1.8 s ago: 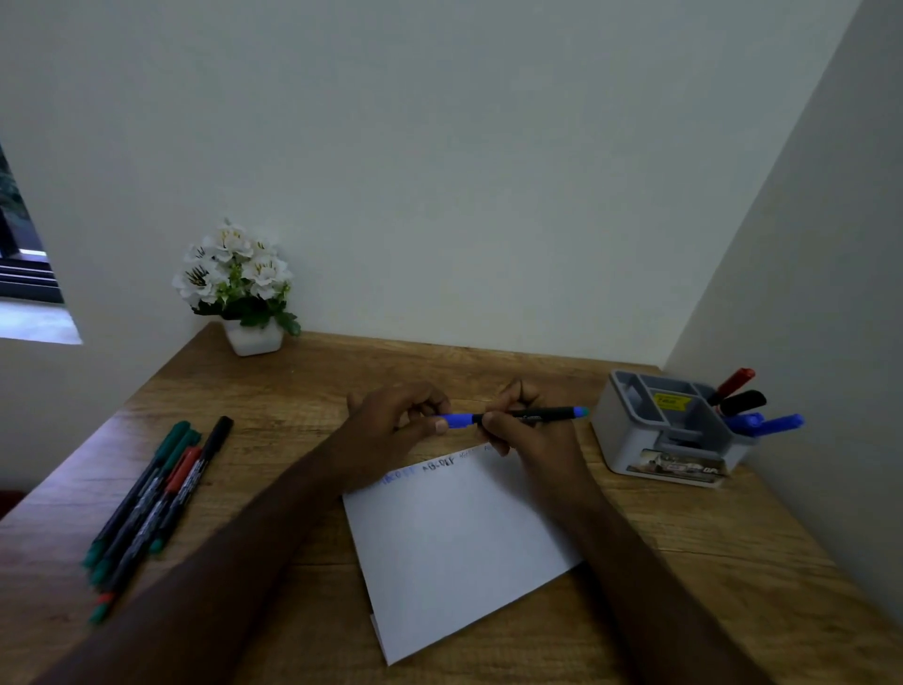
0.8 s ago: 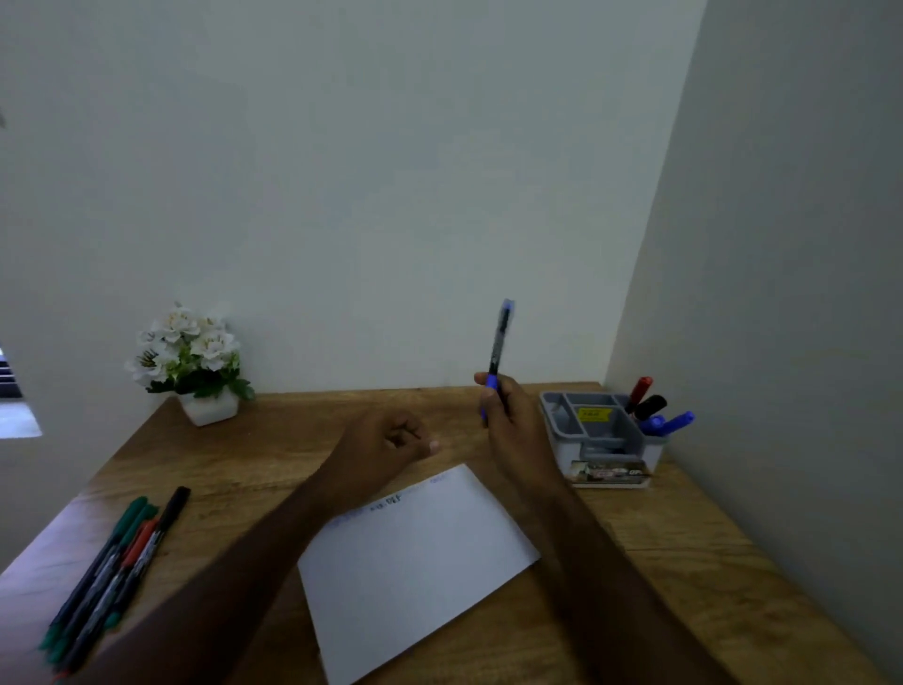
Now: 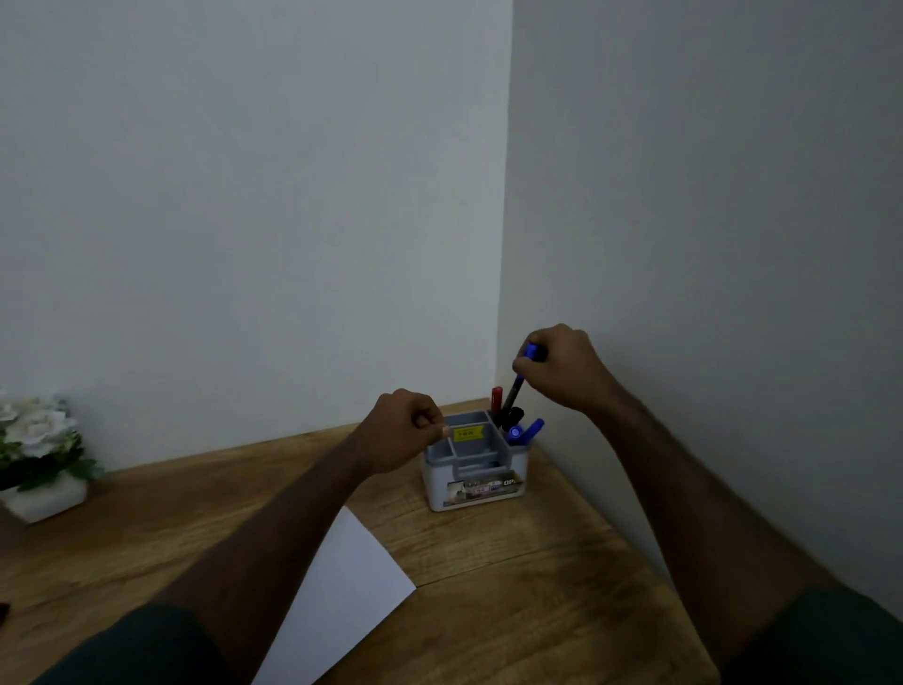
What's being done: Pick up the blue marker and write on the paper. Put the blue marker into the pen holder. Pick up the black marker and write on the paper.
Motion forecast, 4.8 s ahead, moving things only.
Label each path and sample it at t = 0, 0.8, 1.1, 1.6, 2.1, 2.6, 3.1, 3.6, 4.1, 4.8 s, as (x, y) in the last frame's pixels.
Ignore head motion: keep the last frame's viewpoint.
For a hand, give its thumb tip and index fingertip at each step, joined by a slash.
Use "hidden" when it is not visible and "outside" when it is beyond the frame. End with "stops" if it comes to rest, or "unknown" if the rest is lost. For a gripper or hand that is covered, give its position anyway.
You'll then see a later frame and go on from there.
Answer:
blue marker: (518, 381) (500, 406) (493, 414) stops
black marker: (3, 613) (3, 613) (3, 613) outside outside (148, 520) (156, 541) (173, 542) (174, 606) (165, 600)
black marker cap: outside outside outside outside (31, 609) (177, 505) (171, 531) (197, 570) (188, 586) (191, 584)
left hand: (446, 427)/(440, 429) (399, 440)/(394, 444) (234, 515)/(224, 528) outside outside (143, 526)/(147, 493) (152, 537)/(164, 529) (168, 574)/(167, 567) (164, 616)/(186, 552) (164, 612)/(186, 554)
right hand: (519, 363)/(522, 369) (443, 400)/(435, 399) (270, 496)/(260, 504) outside outside/(17, 622) (162, 514)/(178, 507) (165, 538)/(181, 524) (212, 540)/(201, 528) (148, 606)/(155, 603) (143, 623)/(159, 639)

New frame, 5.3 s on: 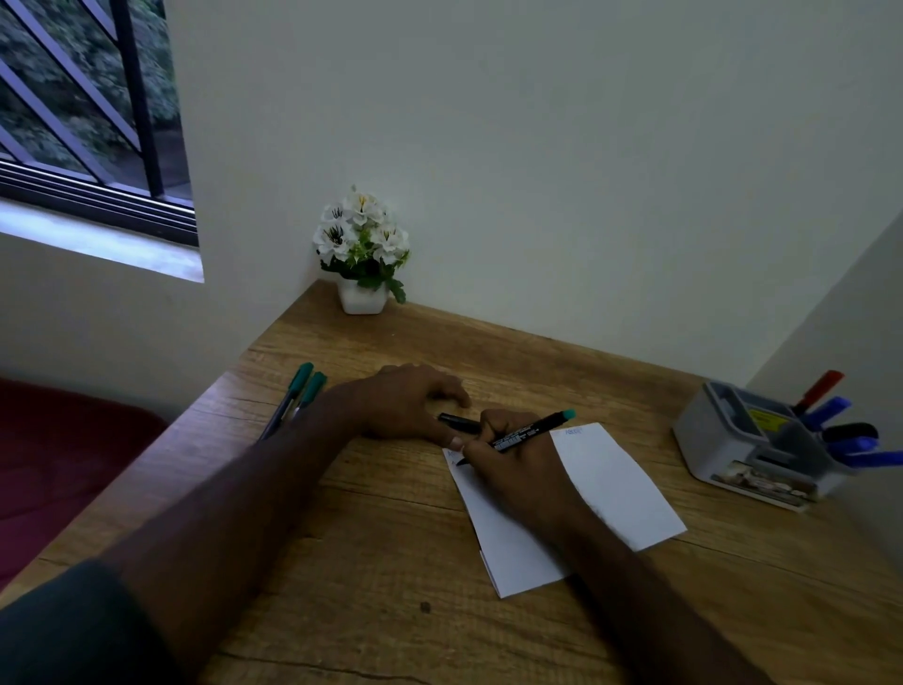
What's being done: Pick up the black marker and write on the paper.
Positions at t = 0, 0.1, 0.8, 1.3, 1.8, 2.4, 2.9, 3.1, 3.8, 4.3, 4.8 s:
black marker: (516, 436) (517, 436) (517, 436) (523, 433) (522, 433) (524, 432) (525, 431) (524, 429) (532, 434) (535, 429) (578, 409)
black marker cap: (459, 422) (459, 422) (459, 423) (461, 422) (461, 422) (461, 421) (460, 422) (461, 422) (461, 423) (461, 421) (473, 379)
left hand: (464, 438)/(472, 396) (463, 439)/(471, 397) (466, 438)/(474, 397) (464, 437)/(472, 396) (464, 437)/(472, 394) (465, 440)/(472, 396) (465, 439)/(473, 397) (465, 439)/(473, 396) (464, 440)/(472, 397) (464, 439)/(473, 397) (465, 388)/(471, 378)
right hand: (460, 436)/(486, 457) (458, 436)/(484, 457) (457, 431)/(484, 452) (461, 430)/(486, 449) (458, 431)/(490, 450) (463, 432)/(488, 448) (462, 433)/(489, 449) (465, 430)/(488, 447) (474, 434)/(499, 452) (484, 432)/(497, 448) (547, 401)/(540, 401)

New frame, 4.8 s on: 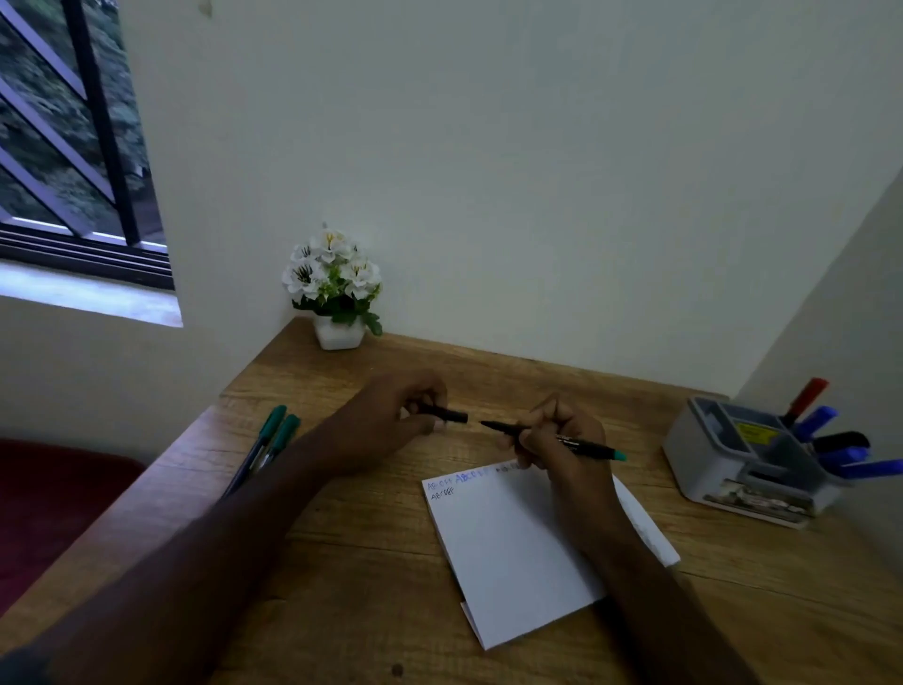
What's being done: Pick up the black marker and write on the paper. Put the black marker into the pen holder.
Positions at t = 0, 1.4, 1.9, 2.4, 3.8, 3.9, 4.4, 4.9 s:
black marker: (555, 441) (530, 426) (585, 371) (796, 432) (767, 438) stops
black marker cap: (446, 414) (473, 422) (567, 416) (849, 416) (787, 426) stops
red marker: hidden hidden (295, 496) (295, 496) (295, 496) (282, 512) (361, 497) (450, 419)
red marker cap: hidden hidden (321, 458) (321, 458) (321, 458) (318, 463) (341, 441) (424, 405)
left hand: (441, 423)/(447, 412) (467, 421)/(473, 422) (507, 425)/(491, 431) (682, 448)/(668, 457) (337, 413)/(332, 432) (304, 416)/(308, 435) (311, 422)/(314, 430) (425, 417)/(434, 402)
right hand: (523, 432)/(517, 432) (499, 419)/(517, 431) (567, 397)/(572, 374) (812, 423)/(813, 421) (396, 452)/(367, 453) (349, 457)/(319, 456) (339, 445)/(352, 430) (437, 415)/(443, 425)

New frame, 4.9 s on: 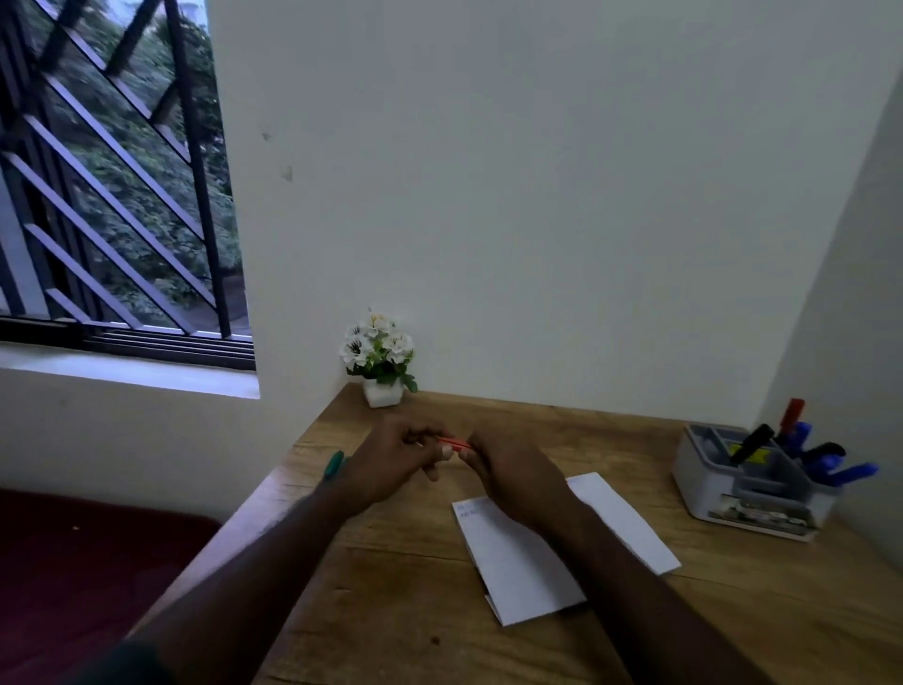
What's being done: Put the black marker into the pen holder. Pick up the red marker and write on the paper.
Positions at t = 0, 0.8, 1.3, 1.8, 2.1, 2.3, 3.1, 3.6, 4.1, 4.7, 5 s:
red marker: (470, 449) (539, 433) (564, 470) (541, 489) stops
red marker cap: (451, 442) (486, 448) (482, 478) stops
left hand: (450, 448)/(456, 436) (478, 445)/(477, 451) (475, 474)/(473, 468) (481, 506)/(484, 454) stops
right hand: (460, 447)/(466, 456) (555, 447)/(520, 413) (531, 437)/(519, 466) (498, 493)/(504, 498) (503, 491)/(513, 502) (494, 494)/(506, 509) (487, 492)/(506, 505) (490, 492)/(505, 506) (494, 490)/(510, 504) stops

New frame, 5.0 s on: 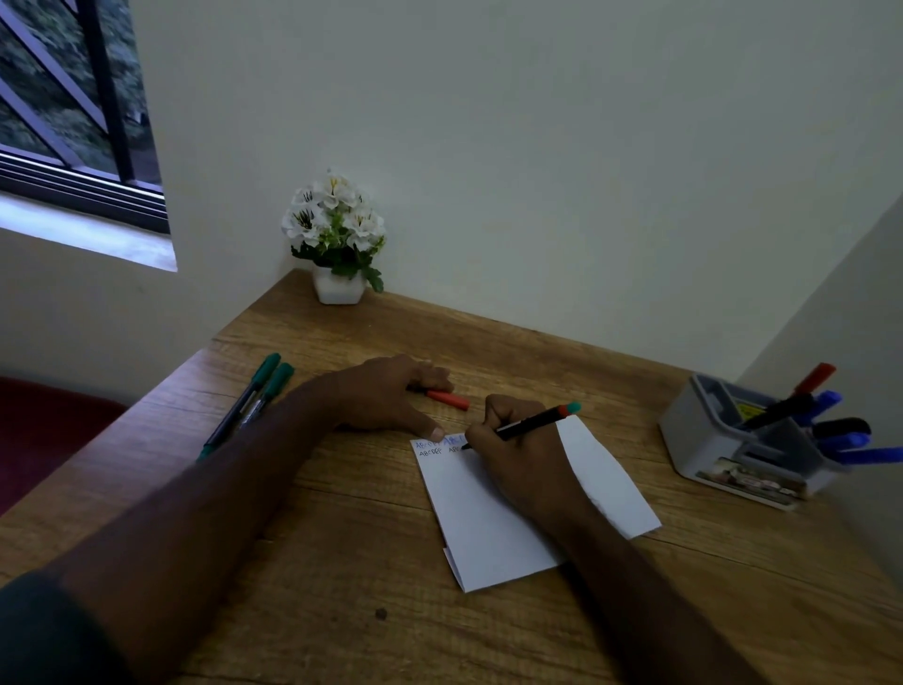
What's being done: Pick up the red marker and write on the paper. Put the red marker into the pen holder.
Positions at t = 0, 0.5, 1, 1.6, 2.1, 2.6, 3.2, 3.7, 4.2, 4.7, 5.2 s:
red marker: (522, 427) (523, 426) (527, 424) (528, 423) (528, 421) (563, 406) (556, 407) (550, 397) (630, 333) (818, 361) (749, 390)
red marker cap: (447, 398) (448, 399) (448, 399) (448, 399) (448, 398) (456, 378) (480, 386) (498, 393) (583, 370) (887, 351) (761, 386)
left hand: (445, 434)/(457, 378) (445, 435)/(456, 379) (445, 434)/(457, 377) (445, 435)/(457, 378) (444, 435)/(455, 379) (451, 380)/(460, 370) (473, 386)/(483, 381) (480, 397)/(485, 393) (531, 382)/(528, 391) (671, 378)/(655, 398) (662, 392)/(653, 409)
right hand: (471, 426)/(491, 443) (470, 425)/(487, 444) (477, 424)/(496, 443) (476, 423)/(497, 440) (480, 420)/(496, 437) (532, 399)/(524, 399) (527, 397)/(530, 404) (519, 391)/(533, 406) (600, 353)/(580, 351) (847, 349)/(838, 352) (728, 392)/(738, 385)

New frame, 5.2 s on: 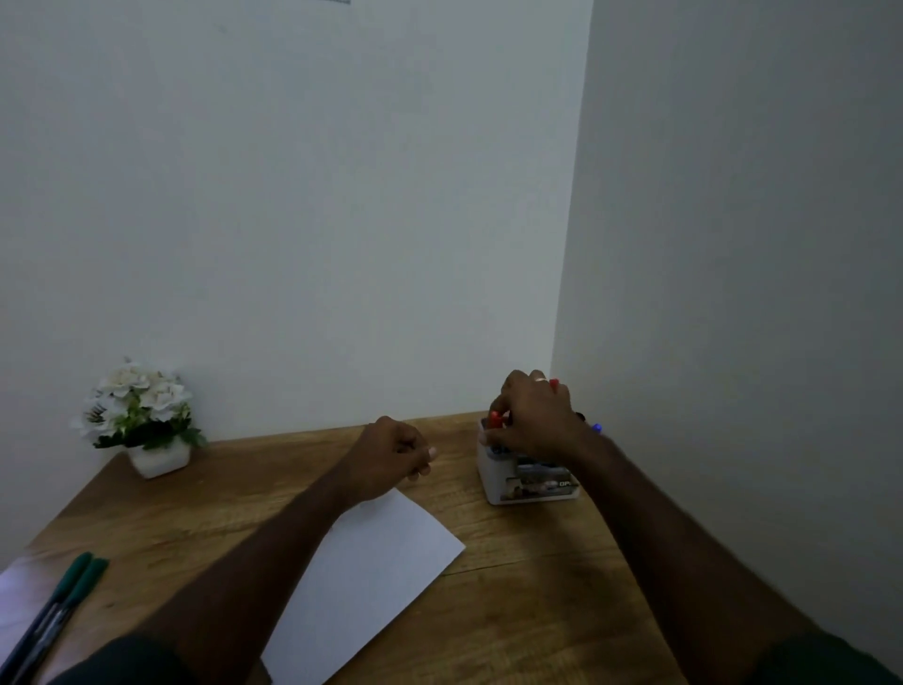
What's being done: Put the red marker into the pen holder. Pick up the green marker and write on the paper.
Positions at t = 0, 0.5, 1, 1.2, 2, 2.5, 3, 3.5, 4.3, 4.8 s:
green marker: (61, 619) (61, 619) (61, 619) (49, 641) (243, 490) (346, 456) (367, 494) (374, 515) (361, 524) (358, 523)
green marker cap: (88, 580) (88, 580) (88, 580) (88, 576) (238, 486) (296, 490) (297, 518) stops
left hand: (434, 449)/(430, 466) (365, 462)/(359, 480) (46, 566)/(59, 570) (2, 601)/(22, 583) (166, 510)/(172, 488) (281, 482)/(284, 491) (297, 528)/(296, 503) (296, 553)/(300, 505) stops
right hand: (477, 431)/(489, 421) (390, 428)/(394, 424) (92, 588)/(75, 591) (15, 631)/(22, 629) (212, 500)/(225, 499) (339, 467)/(319, 438) (308, 495)/(318, 497) (314, 521)/(313, 537) (309, 547)/(315, 559) (301, 547)/(318, 558)

